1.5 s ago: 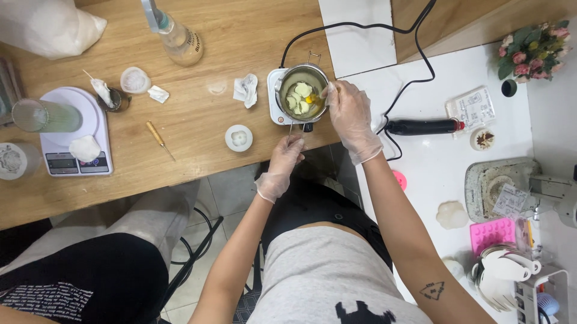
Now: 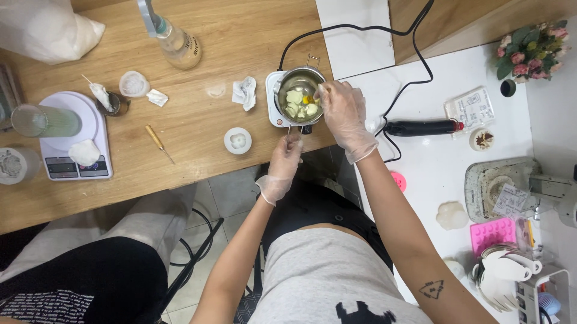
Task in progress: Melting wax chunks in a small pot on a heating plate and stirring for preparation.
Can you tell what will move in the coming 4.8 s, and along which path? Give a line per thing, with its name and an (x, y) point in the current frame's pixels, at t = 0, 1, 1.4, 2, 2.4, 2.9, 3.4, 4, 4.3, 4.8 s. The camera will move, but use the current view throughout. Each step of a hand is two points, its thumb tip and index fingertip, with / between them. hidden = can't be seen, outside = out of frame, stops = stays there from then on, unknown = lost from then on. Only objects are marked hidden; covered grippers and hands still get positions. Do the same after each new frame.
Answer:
thin stirring stick: (319, 93) (321, 98) (320, 104) (326, 103) (327, 104) (328, 98) (327, 97) (335, 88) (331, 85) (323, 87)
left hand: (301, 142)/(301, 138) (302, 142)/(302, 137) (302, 142)/(301, 137) (304, 141)/(303, 136) (305, 141)/(304, 136) (305, 140)/(304, 136) (304, 140)/(303, 136) (292, 137)/(281, 113) (285, 135)/(277, 112) (285, 136)/(278, 112)
right hand: (316, 90)/(316, 100) (322, 95)/(322, 101) (330, 94)/(327, 104) (338, 84)/(331, 101) (342, 86)/(333, 102) (338, 86)/(330, 99) (329, 94)/(325, 104) (347, 90)/(342, 87) (345, 81)/(338, 79) (324, 77)/(320, 88)

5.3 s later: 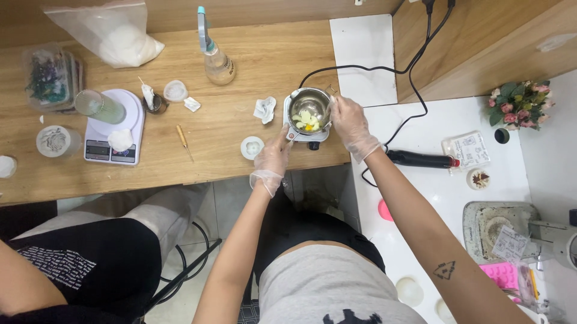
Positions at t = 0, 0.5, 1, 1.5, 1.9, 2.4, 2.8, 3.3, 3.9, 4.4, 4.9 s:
thin stirring stick: (326, 109) (320, 115) (313, 110) (322, 101) (319, 112) (314, 109) (328, 106) (329, 104) (325, 115) (321, 117) (319, 114)
right hand: (328, 99)/(329, 110) (325, 104)/(326, 114) (315, 110)/(316, 115) (320, 100)/(322, 109) (322, 103)/(320, 112) (313, 104)/(319, 112) (330, 101)/(329, 112) (329, 104)/(332, 108) (325, 113)/(327, 120) (321, 115)/(323, 119) (320, 113)/(323, 117)

